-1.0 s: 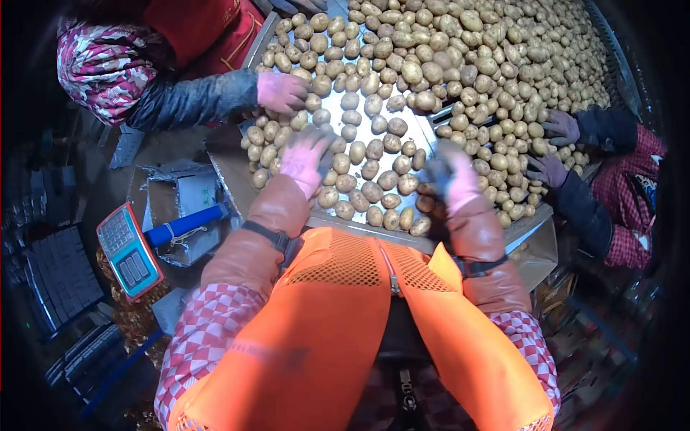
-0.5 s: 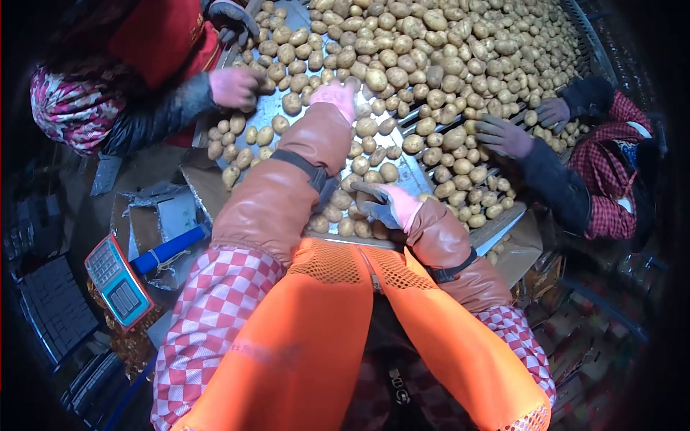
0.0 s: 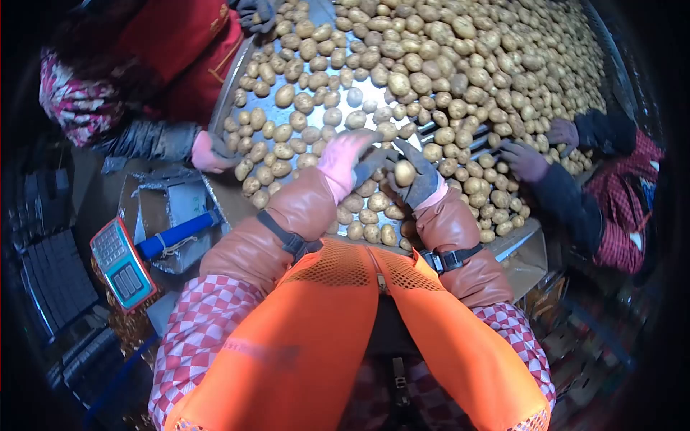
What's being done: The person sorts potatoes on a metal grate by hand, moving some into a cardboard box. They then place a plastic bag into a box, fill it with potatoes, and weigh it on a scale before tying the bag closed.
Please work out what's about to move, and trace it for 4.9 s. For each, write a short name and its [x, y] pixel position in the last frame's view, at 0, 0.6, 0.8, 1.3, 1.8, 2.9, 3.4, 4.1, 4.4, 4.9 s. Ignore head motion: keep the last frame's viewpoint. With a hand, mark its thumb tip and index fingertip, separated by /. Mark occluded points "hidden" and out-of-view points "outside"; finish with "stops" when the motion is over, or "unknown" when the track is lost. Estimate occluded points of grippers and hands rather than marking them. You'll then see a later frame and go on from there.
handful of small potatoes: hidden hidden hidden hidden hidden hidden hidden [370, 198] [372, 203] [384, 214]
left hand: [375, 159]/[374, 135] [325, 140]/[326, 122] [316, 100]/[309, 86] [389, 190]/[403, 168] [369, 225]/[382, 202] [320, 204]/[319, 181] [337, 103]/[331, 99] [286, 107]/[278, 100] [298, 104]/[285, 98] [374, 185]/[374, 177]
right hand: [397, 171]/[393, 146] [480, 172]/[488, 158] [428, 198]/[432, 180] [442, 221]/[435, 200] [424, 237]/[451, 219] [419, 114]/[431, 100] [417, 121]/[427, 109] [382, 178]/[361, 177] [360, 211]/[352, 194] [389, 204]/[375, 190]

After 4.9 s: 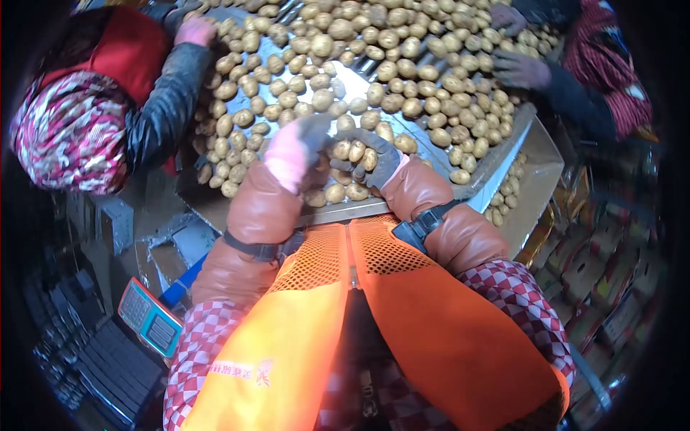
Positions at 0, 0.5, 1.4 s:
handful of small potatoes: [355, 153] [503, 277] hidden
left hand: [326, 125]/[328, 121] [327, 151]/[326, 140] [322, 190]/[322, 170]
right hand: [354, 141]/[336, 134] [502, 270]/[500, 263] [404, 163]/[400, 172]

